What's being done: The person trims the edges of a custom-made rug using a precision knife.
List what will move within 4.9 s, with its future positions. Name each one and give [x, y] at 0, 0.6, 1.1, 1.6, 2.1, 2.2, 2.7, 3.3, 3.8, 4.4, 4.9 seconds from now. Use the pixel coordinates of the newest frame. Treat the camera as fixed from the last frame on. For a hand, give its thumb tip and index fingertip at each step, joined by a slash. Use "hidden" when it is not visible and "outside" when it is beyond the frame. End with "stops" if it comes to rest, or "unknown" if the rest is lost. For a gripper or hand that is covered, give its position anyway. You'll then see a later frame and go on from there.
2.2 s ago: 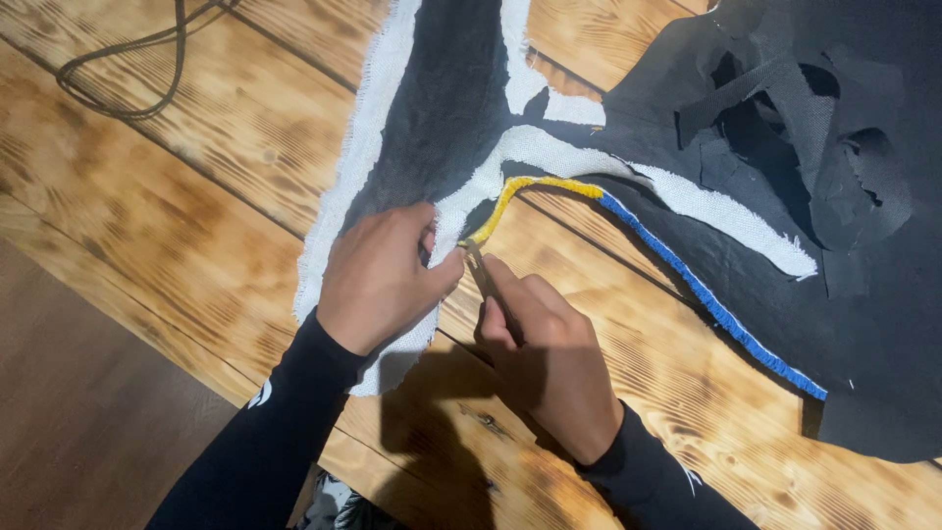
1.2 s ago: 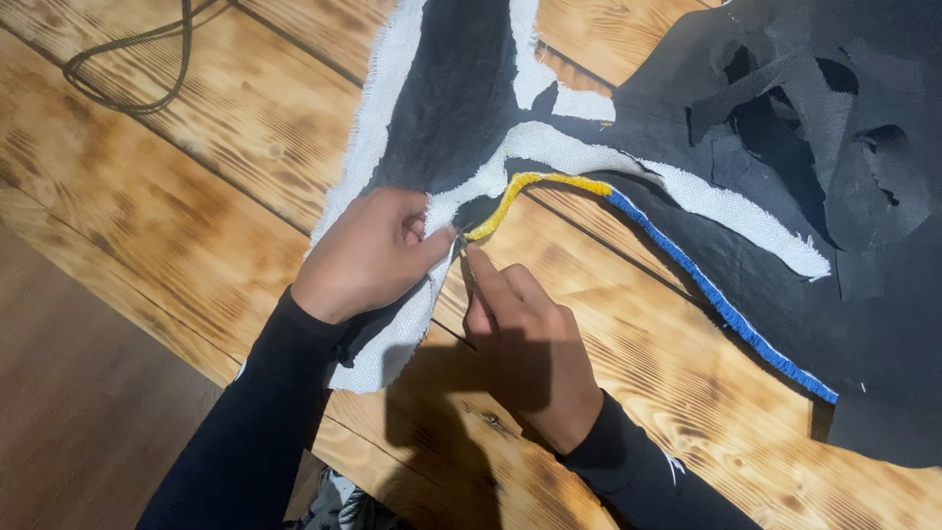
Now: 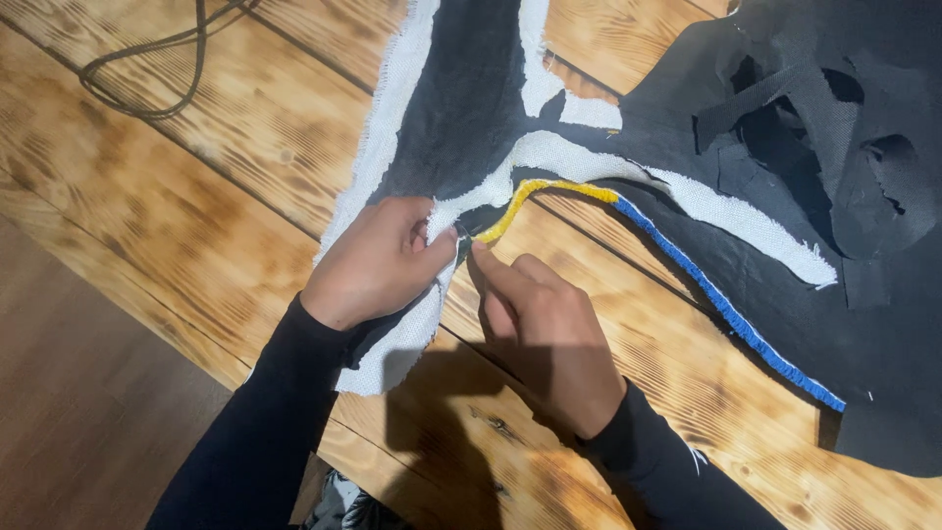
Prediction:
metal precision knife: [480, 283] [513, 265] [545, 229] [558, 228] [557, 154] [557, 134] [560, 119] [568, 116] [576, 130] [623, 57] [613, 85]
tufted rug with black backing: [679, 187] [676, 174] [674, 178] [671, 173] [709, 175] [712, 179] [736, 161] [751, 156] [754, 148] [777, 139] [756, 142]
left hand: [456, 234]/[415, 250] [461, 240]/[427, 232] [461, 253]/[427, 256] [458, 254]/[429, 252] [464, 158]/[444, 158] [464, 138]/[458, 134] [462, 126]/[466, 131] [462, 123]/[482, 124] [456, 124]/[444, 130] outside [482, 20]/[483, 25]
right hand: [492, 299]/[474, 245] [511, 280]/[513, 244] [483, 243]/[506, 223] [507, 242]/[531, 218] [507, 180]/[492, 164] [509, 160]/[504, 160] [516, 140]/[511, 166] [515, 136]/[506, 155] [517, 177]/[498, 150] [579, 41]/[534, 66] [547, 91]/[512, 91]

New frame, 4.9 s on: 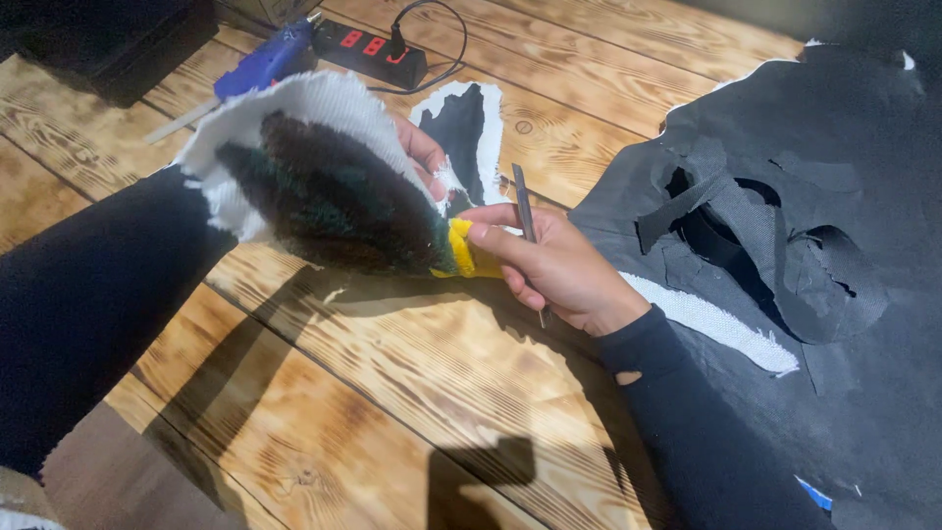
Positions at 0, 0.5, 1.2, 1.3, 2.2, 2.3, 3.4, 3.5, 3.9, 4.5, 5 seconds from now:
metal precision knife: [527, 224] [499, 260] [480, 312] [486, 318] [451, 384] [450, 388] [456, 430] [453, 433] [448, 442] [454, 359] [438, 359]
tufted rug with black backing: [642, 259] [630, 266] [613, 276] [608, 278] [610, 282] stops
left hand: [431, 186]/[435, 186] [427, 253]/[420, 253] [420, 337]/[406, 347] [420, 343]/[418, 349] [422, 339]/[391, 361] [419, 338]/[398, 359] [421, 341]/[390, 365] [420, 341]/[397, 360] [419, 340]/[386, 365] [421, 340]/[395, 362] [421, 341]/[410, 358]
right hand: [476, 231]/[456, 230] [452, 267]/[454, 284] [441, 328]/[439, 320] [453, 327]/[460, 317] [445, 392]/[434, 407] [436, 397]/[452, 429] [443, 401]/[429, 417] [437, 401]/[425, 422] [436, 406]/[425, 426] [429, 366]/[440, 354] [431, 371]/[440, 355]

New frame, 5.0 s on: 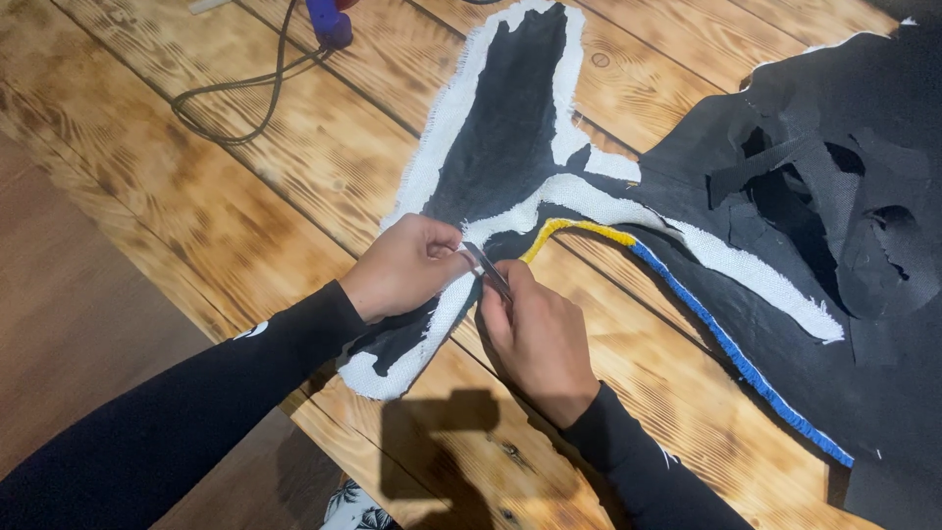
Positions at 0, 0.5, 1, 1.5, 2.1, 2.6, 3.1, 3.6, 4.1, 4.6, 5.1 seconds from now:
metal precision knife: [495, 280] [535, 290] [500, 305] [499, 296] [518, 320] [533, 321] [524, 325] [532, 314] [538, 310] [530, 314] [532, 320]
left hand: [474, 260]/[459, 277] [484, 264]/[439, 276] [482, 274]/[441, 272] [484, 268]/[441, 275] [482, 263]/[445, 274] [489, 273]/[454, 273] [481, 264]/[441, 272] [477, 266]/[445, 275] [478, 264]/[454, 274] [476, 259]/[456, 275] [472, 260]/[455, 272]
right hand: [488, 290]/[495, 276] [533, 306]/[517, 327] [496, 313]/[496, 341] [498, 300]/[504, 320] [503, 293]/[498, 322] [517, 288]/[502, 320] [506, 289]/[491, 318] [511, 283]/[494, 314] [512, 282]/[500, 319] [508, 288]/[497, 318] [507, 299]/[496, 335]

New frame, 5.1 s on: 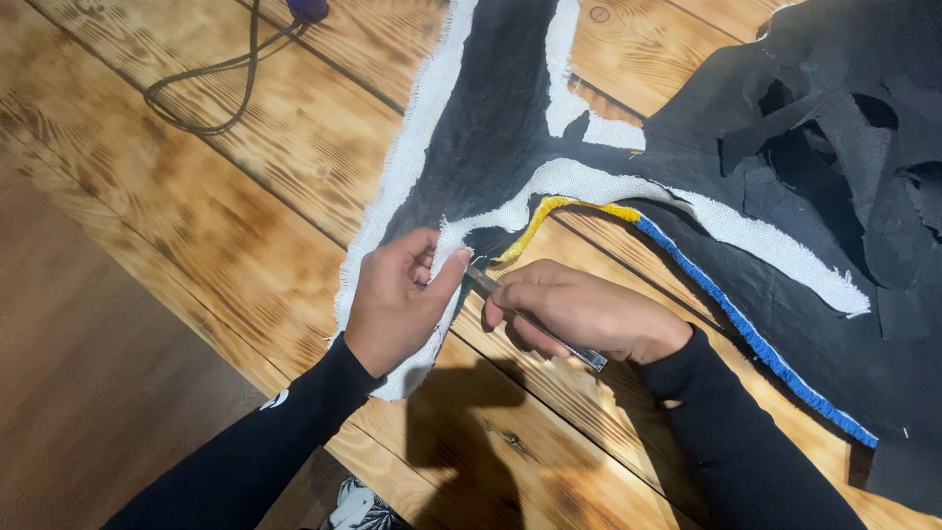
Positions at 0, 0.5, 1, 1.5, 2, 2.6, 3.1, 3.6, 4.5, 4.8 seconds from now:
metal precision knife: [534, 318] [537, 317] [543, 315] [529, 346] [519, 345] [527, 341] [532, 342] [529, 332] stops
left hand: [466, 254]/[449, 268] [462, 274]/[429, 294] [458, 274]/[439, 293] [470, 284]/[436, 276] [464, 278]/[422, 288] [461, 277]/[430, 285] [468, 287]/[430, 284] [461, 275]/[434, 282] [457, 276]/[447, 275] [457, 275]/[452, 279]
right hand: [506, 296]/[495, 335] [509, 285]/[500, 330] [517, 283]/[510, 331] [512, 312]/[506, 346] [503, 309]/[493, 344] [503, 304]/[492, 338] [511, 309]/[499, 344] [505, 297]/[493, 335] [495, 293]/[490, 334] [485, 297]/[490, 338]

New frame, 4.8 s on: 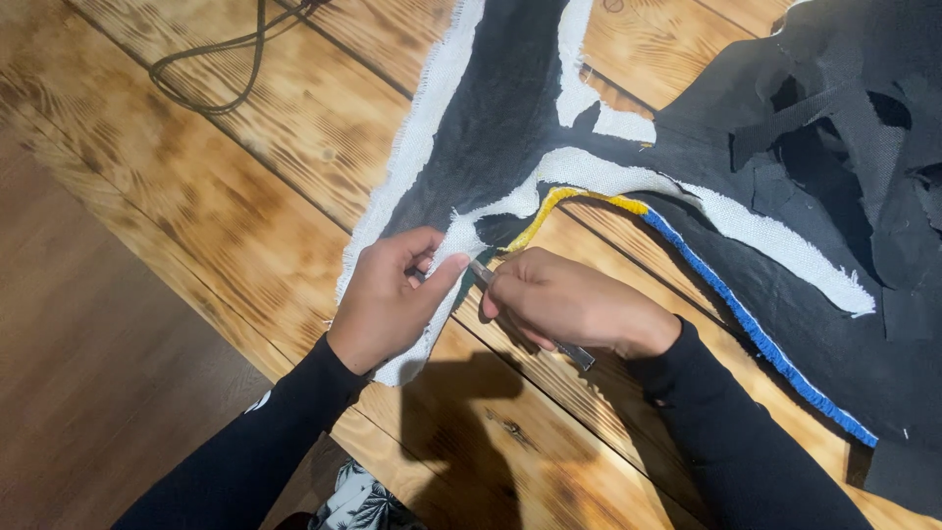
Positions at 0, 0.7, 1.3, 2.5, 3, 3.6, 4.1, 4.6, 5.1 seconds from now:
metal precision knife: [530, 315] [532, 318] [532, 319] [512, 338] [509, 346] [505, 353] [509, 353] [504, 355] [501, 356]
left hand: [464, 260]/[459, 264] [464, 258]/[457, 263] [460, 277]/[424, 289] [457, 273]/[422, 285] [451, 276]/[415, 291] [447, 271]/[413, 285] [449, 276]/[418, 293] [447, 288]/[423, 280] [447, 286]/[429, 274]
right hand: [491, 283]/[496, 325] [487, 292]/[507, 334] [499, 294]/[498, 332] [485, 310]/[486, 345] [486, 314]/[485, 349] [479, 321]/[481, 352] [486, 319]/[479, 353] [487, 319]/[474, 347] [479, 321]/[470, 350]

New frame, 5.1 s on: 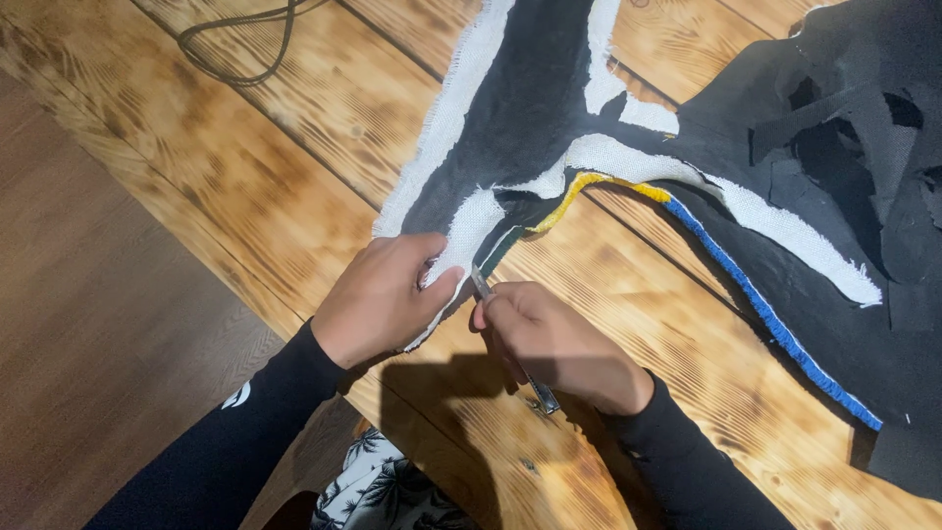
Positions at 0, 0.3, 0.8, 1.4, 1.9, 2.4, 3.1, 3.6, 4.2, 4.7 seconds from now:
metal precision knife: [514, 342] [516, 345] [508, 359] [511, 358] stops
left hand: [462, 271]/[443, 259] [460, 271]/[439, 260] [457, 269]/[433, 270] [448, 284]/[437, 261] [447, 279]/[432, 262] [447, 283]/[430, 271] [457, 296]/[454, 277] [462, 300]/[455, 273] [453, 290]/[463, 270] [458, 292]/[468, 273]

